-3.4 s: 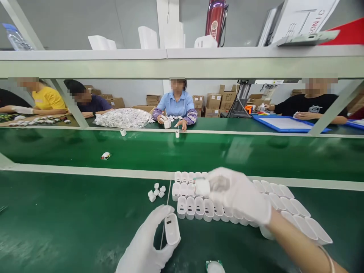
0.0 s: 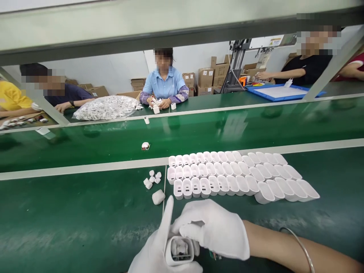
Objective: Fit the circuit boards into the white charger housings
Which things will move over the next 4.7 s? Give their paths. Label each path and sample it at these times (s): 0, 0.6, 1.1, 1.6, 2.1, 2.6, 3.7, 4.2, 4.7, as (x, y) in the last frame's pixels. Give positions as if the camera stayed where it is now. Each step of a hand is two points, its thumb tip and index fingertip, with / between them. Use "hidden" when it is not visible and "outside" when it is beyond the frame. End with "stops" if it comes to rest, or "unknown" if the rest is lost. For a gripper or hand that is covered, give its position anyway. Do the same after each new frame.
white charger housing: (180, 251) (207, 145) (231, 144) stops
circuit board with white pad: (181, 249) (207, 142) hidden hidden hidden hidden hidden hidden hidden
white charger housing: (171, 175) (171, 175) (164, 180) (161, 214) (166, 237) (170, 243) (181, 259) (189, 272) outside
circuit board with white pad: (215, 256) (215, 256) (215, 256) (210, 251) (179, 244) (179, 247) (182, 263) outside outside
right hand: (181, 242)/(179, 255) (200, 142)/(203, 143) (231, 242)/(213, 250) (215, 247)/(220, 249) (185, 257)/(186, 250) (188, 261)/(194, 253) (191, 235)/(185, 235) (190, 260)/(189, 257) (191, 267)/(185, 272)

